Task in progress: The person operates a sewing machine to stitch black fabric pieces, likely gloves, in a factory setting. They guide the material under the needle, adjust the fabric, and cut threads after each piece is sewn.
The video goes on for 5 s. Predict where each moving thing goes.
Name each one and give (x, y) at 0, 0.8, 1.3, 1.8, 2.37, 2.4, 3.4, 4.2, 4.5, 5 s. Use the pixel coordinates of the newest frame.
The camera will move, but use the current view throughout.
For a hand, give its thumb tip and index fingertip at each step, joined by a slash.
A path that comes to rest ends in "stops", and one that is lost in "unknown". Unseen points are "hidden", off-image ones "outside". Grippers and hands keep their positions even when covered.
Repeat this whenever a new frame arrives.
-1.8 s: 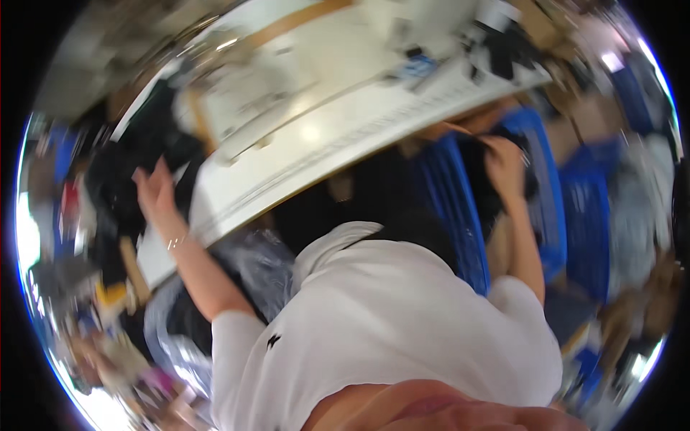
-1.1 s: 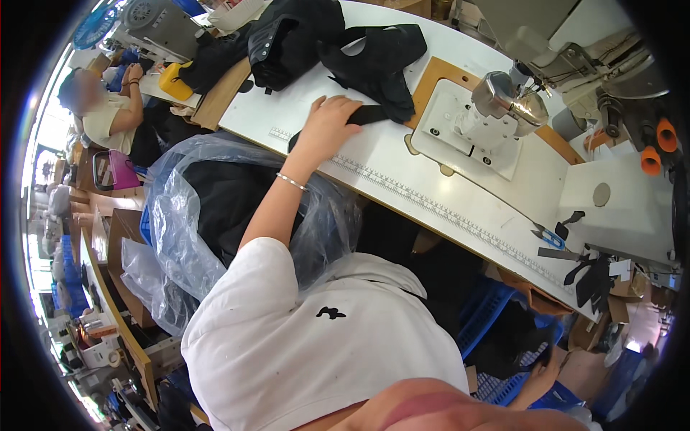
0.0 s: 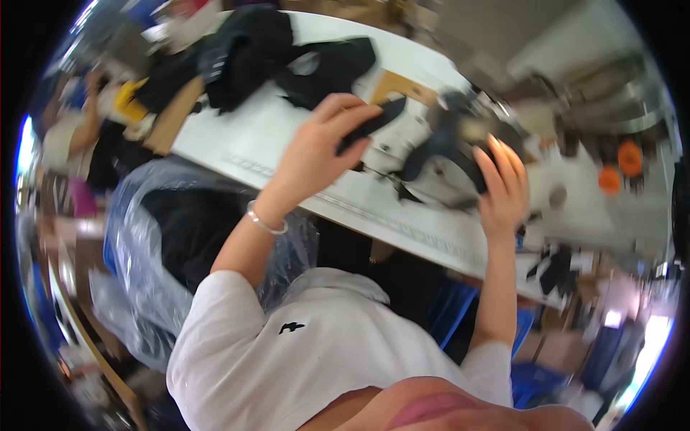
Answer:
long black fabric strip: (361, 127) (378, 111) (379, 106) (372, 99) (381, 100) (382, 100) hidden (402, 112) (399, 113) (411, 136)
black shoe upper panel with cutout: (458, 145) (469, 149) (469, 147) (475, 141) (474, 140) (475, 140) (481, 140) (485, 136) (485, 134) (474, 148)
left hand: (364, 140)/(378, 112) (411, 133)/(455, 124) (415, 130)/(458, 122) (422, 126)/(462, 118) (426, 121)/(464, 115) (427, 120)/(463, 114) (454, 127)/(458, 120) (457, 122)/(458, 119) (455, 118)/(463, 114) (464, 126)/(464, 125)
right hand: (485, 183)/(478, 153) (471, 171)/(466, 148) (469, 171)/(467, 147) (475, 165)/(474, 142) (478, 163)/(476, 138) (478, 163)/(476, 138) (465, 165)/(463, 146) (469, 166)/(471, 146) (473, 165)/(473, 144) (490, 156)/(485, 138)

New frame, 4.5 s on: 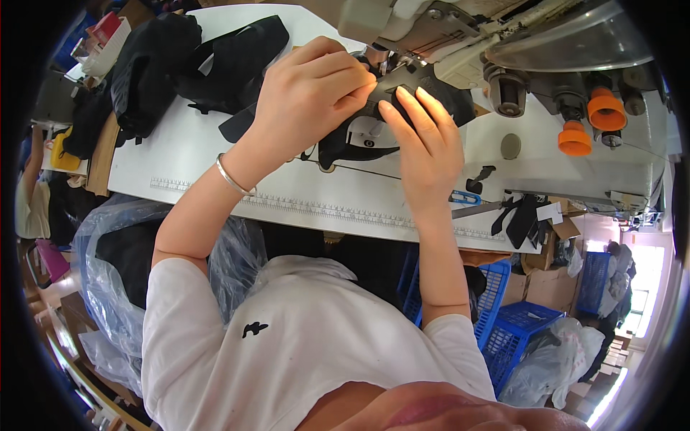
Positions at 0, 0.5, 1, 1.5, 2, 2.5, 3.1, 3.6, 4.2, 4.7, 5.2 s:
long black fabric strip: (289, 97) (308, 118) (321, 133) (318, 148) (315, 151) (323, 151) (335, 155) (333, 141) (347, 91) stops
black shoe upper panel with cutout: (399, 92) (390, 110) (388, 115) (389, 114) (390, 113) (393, 112) (397, 113) (394, 111) (400, 104) (401, 100) (402, 96)
left hand: (358, 83)/(364, 77) (369, 89)/(366, 89) (370, 107)/(374, 89) (341, 118)/(368, 106) (342, 121)/(359, 113) (350, 122)/(364, 112) (353, 115)/(372, 103) (352, 103)/(380, 85) (346, 134)/(379, 104) (368, 122)/(380, 109) (360, 123)/(383, 105)
right hand: (392, 130)/(385, 107) (411, 115)/(399, 96) (420, 120)/(421, 93) (382, 162)/(388, 121) (384, 164)/(390, 122) (383, 160)/(396, 123) (403, 144)/(408, 110) (406, 126)/(407, 98) (396, 131)/(414, 85) (393, 136)/(404, 108) (396, 132)/(406, 102)

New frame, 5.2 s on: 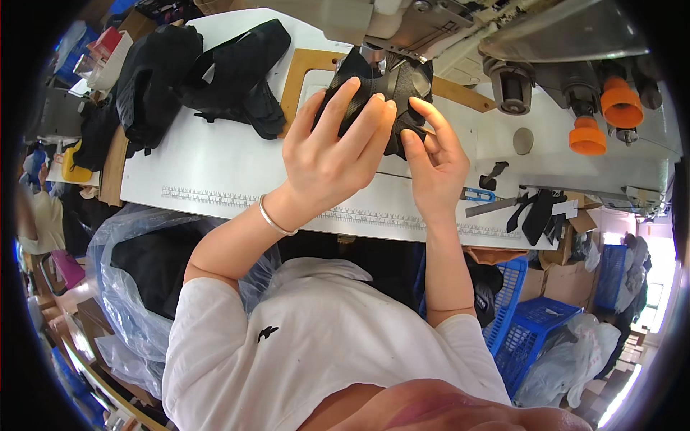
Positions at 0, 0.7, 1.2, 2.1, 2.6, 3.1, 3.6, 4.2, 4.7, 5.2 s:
long black fabric strip: (347, 92) (349, 86) (345, 83) (331, 105) (331, 110) (324, 101) (311, 80) (313, 56) (324, 49) (348, 60)
black shoe upper panel with cutout: (406, 95) (409, 91) (408, 92) (407, 86) (409, 81) (414, 80) (414, 89) (412, 98) (409, 107) (407, 114)
left hand: (364, 124)/(386, 105) (377, 118)/(382, 100) (373, 120)/(397, 96) (384, 127)/(392, 101) (393, 112)/(394, 97) (390, 105)/(390, 95) (388, 107)/(383, 100) (366, 114)/(381, 97) (358, 109)/(378, 90) (365, 118)/(379, 91)
right hand: (402, 132)/(411, 100) (410, 124)/(416, 92) (404, 123)/(426, 94) (411, 124)/(414, 92) (457, 105)/(459, 88) (442, 75)/(440, 60) (446, 84)/(444, 70) (460, 103)/(454, 84) (463, 114)/(417, 81) (454, 127)/(418, 88)

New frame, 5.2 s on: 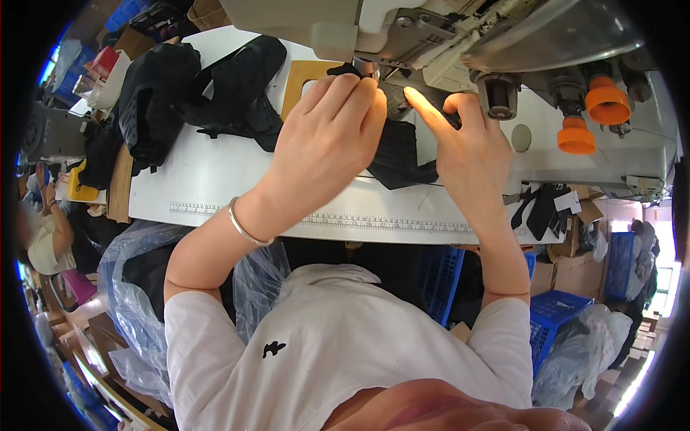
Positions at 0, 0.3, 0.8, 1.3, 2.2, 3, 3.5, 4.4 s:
long black fabric strip: (343, 71) (344, 77) (343, 78) (343, 73) (340, 62) (343, 72) (304, 53) (311, 76)
black shoe upper panel with cutout: (404, 121) (410, 116) (404, 114) (395, 117) (384, 116) (401, 127) (408, 125) (410, 125)
left hand: (363, 127)/(375, 101) (368, 122)/(374, 108) (362, 119)/(376, 98) (349, 118)/(371, 95) (341, 100)/(363, 83) (355, 107)/(367, 95) (361, 114)/(374, 103) (371, 115)/(379, 106)
right hand: (451, 130)/(414, 94) (448, 132)/(414, 96) (445, 140)/(413, 102) (431, 153)/(407, 107) (416, 149)/(404, 97) (441, 100)/(432, 83) (438, 90)/(439, 81) (427, 87)/(439, 73)

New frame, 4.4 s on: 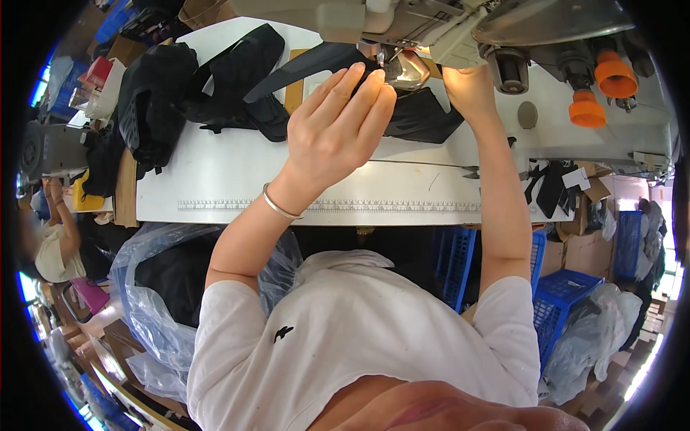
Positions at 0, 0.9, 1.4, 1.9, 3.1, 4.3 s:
long black fabric strip: (313, 62) (349, 132) (365, 135) (373, 142) (370, 139) (373, 130)
black shoe upper panel with cutout: (415, 106) (405, 85) (405, 80) (406, 85) stops
left hand: (376, 97)/(384, 87) (345, 112)/(368, 85) (359, 115)/(376, 89) (364, 113)/(381, 87) (369, 114)/(382, 95) (365, 107)/(384, 78)
right hand: (429, 67)/(440, 53) (402, 108)/(399, 81) (409, 104)/(405, 76) (415, 103)/(408, 73) (415, 107)/(407, 72) (411, 112)/(411, 69)

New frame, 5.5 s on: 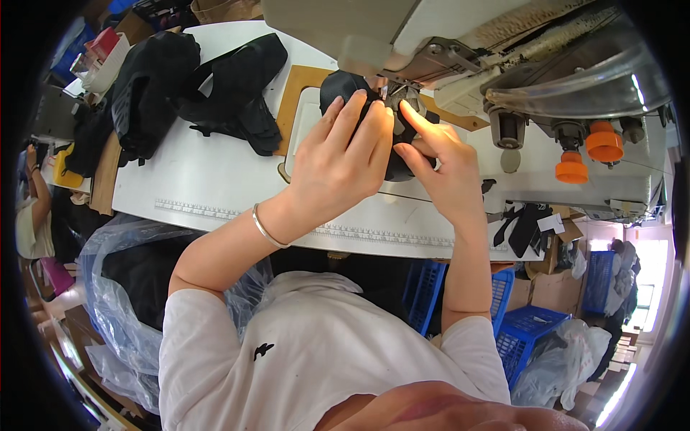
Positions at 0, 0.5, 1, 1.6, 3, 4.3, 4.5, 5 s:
right hand: (396, 150)/(404, 101) (393, 150)/(406, 102) (391, 150)/(405, 104) (384, 145)/(404, 102) (381, 146)/(401, 103) (408, 151)/(406, 104) stops

